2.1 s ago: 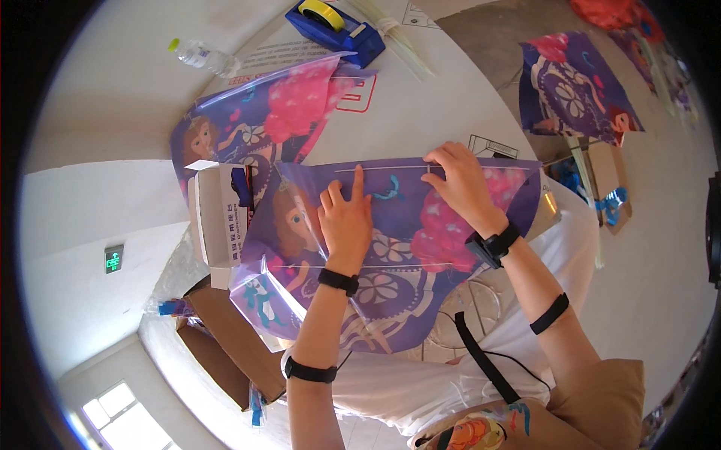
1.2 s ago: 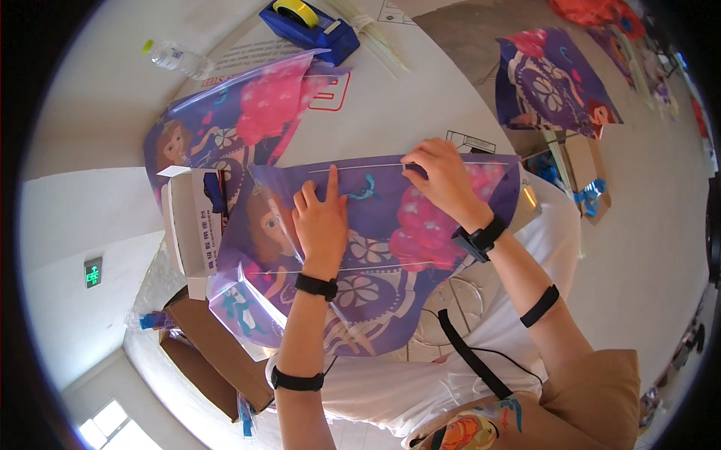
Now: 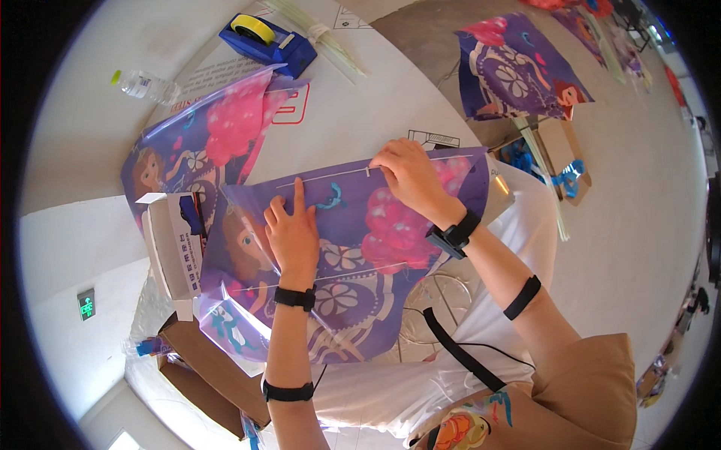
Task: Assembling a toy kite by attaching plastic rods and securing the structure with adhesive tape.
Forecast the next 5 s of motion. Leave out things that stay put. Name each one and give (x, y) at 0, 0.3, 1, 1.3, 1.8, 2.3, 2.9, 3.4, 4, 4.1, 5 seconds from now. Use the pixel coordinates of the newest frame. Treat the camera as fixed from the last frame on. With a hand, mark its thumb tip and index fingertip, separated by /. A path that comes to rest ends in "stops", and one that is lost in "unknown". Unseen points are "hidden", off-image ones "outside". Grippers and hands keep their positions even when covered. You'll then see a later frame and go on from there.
strip of clear adhesive tape: hidden hidden hidden hidden hidden hidden (279, 36) (314, 48) (367, 101) (368, 100) (368, 118)
thin white plastic rod with connector: (367, 170) (369, 169) (370, 167) (369, 168) (380, 164) (367, 121) stops
left hand: (309, 209)/(298, 180) (310, 209)/(298, 180) (311, 207)/(297, 179) (311, 208)/(296, 179) (354, 348)/(334, 289) (283, 206)/(294, 188) (299, 175)/(308, 170) (293, 173)/(303, 166) (283, 131)/(290, 128) (283, 112)/(291, 110) (292, 59)/(291, 68)
right hand: (386, 166)/(380, 166) (387, 167)/(378, 167) (386, 166)/(380, 166) (386, 167)/(380, 166) (397, 162)/(392, 160) (319, 47)/(318, 50) (271, 33)/(279, 39) (343, 61)/(352, 67) (470, 182)/(469, 185) stops

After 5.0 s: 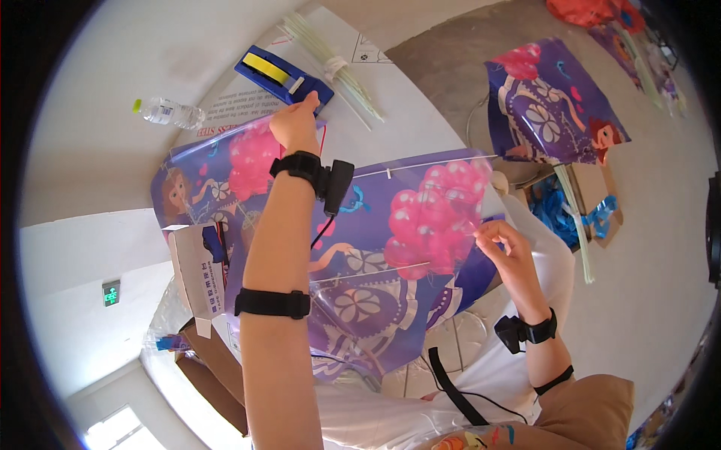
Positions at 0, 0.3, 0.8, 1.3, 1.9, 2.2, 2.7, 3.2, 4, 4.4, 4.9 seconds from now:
strip of clear adhesive tape: (389, 166) (400, 158) (370, 210) (363, 228) (366, 257) (376, 272) (389, 276) (366, 222) (364, 244) (365, 269) (359, 234)
left hand: (314, 93)/(313, 101) (269, 107)/(276, 98) (247, 207)/(253, 189) (255, 235)/(255, 219) (253, 253)/(253, 240) (259, 268)/(263, 252) (274, 274)/(265, 252) (269, 249)/(275, 250) (284, 270)/(278, 269) (283, 287)/(274, 288) (236, 232)/(243, 229)
right hand: (480, 240)/(481, 243) (521, 223)/(517, 221) (496, 214)/(496, 205) (494, 215)/(497, 214) (545, 267)/(546, 266) (552, 273)/(556, 271) (571, 267)/(572, 257) (499, 198)/(501, 191) (472, 227)/(479, 222) (460, 260)/(465, 253) (462, 247)/(470, 236)

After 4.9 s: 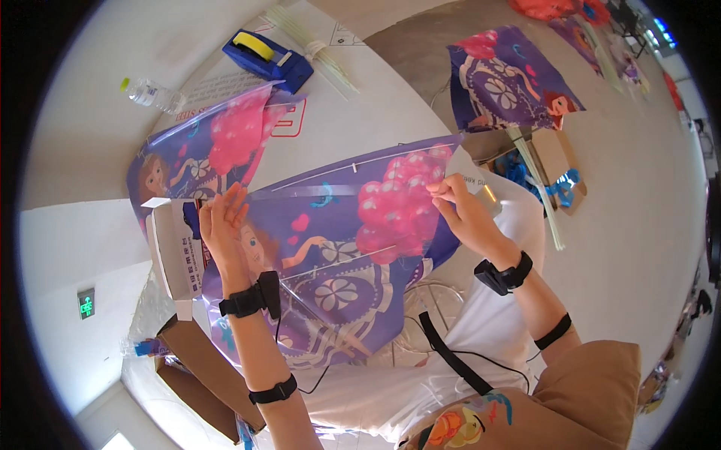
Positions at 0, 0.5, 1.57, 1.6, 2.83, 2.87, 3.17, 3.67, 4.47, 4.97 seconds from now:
strip of clear adhesive tape: (338, 190) (360, 165) (352, 171) (353, 171) (364, 159) stops
left hand: (216, 198)/(223, 197) (251, 195)/(256, 196) (249, 201)/(253, 201) (248, 200)/(252, 200) (268, 188)/(266, 191) stops
right hand: (436, 200)/(443, 189) (461, 157)/(464, 151) (456, 160)/(460, 154) (457, 157)/(460, 152) (461, 135)/(470, 129) (461, 133)/(470, 129) (462, 134)/(471, 129) (461, 135)/(468, 130) (457, 138)/(465, 131) (455, 139)/(465, 132)

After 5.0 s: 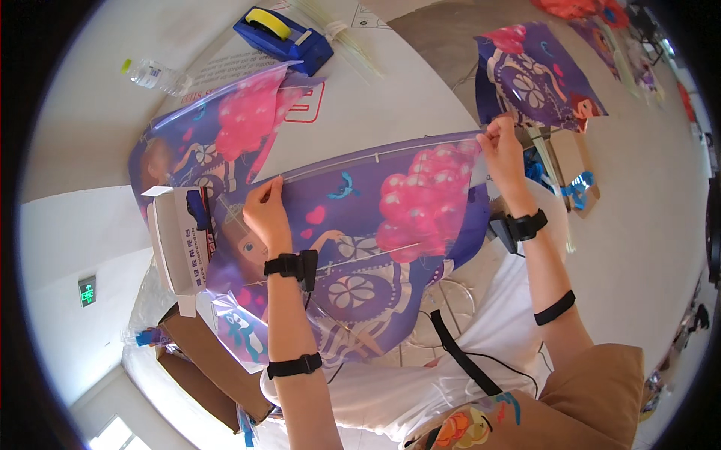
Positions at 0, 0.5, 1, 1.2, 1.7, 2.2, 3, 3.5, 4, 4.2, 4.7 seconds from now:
left hand: (278, 180)/(274, 181) (280, 180)/(275, 182) (281, 180)/(277, 182) (281, 181)/(276, 182) (282, 181)/(278, 182) (284, 179)/(280, 181) (279, 179)/(268, 182) (279, 176)/(269, 181) (330, 193)/(321, 157) (352, 195)/(342, 155) (364, 198)/(351, 161)
right hand: (481, 135)/(493, 128) (481, 136)/(494, 128) (482, 135)/(495, 129) (482, 136)/(494, 130) (481, 135)/(492, 128) (481, 135)/(491, 128) (480, 136)/(492, 131) (482, 135)/(492, 133) (357, 146)/(349, 145) (353, 151)/(344, 145) (435, 150)/(432, 138)

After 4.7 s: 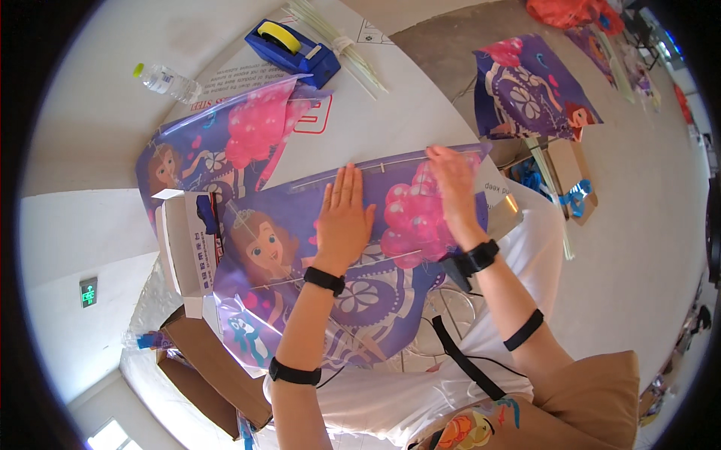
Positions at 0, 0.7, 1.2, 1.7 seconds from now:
left hand: (370, 205)/(358, 170) (391, 200)/(382, 163) (319, 214)/(294, 186) (313, 228)/(280, 202)
right hand: (437, 160)/(435, 149) (399, 164)/(400, 163) (488, 147)/(488, 144) (310, 42)/(324, 47)

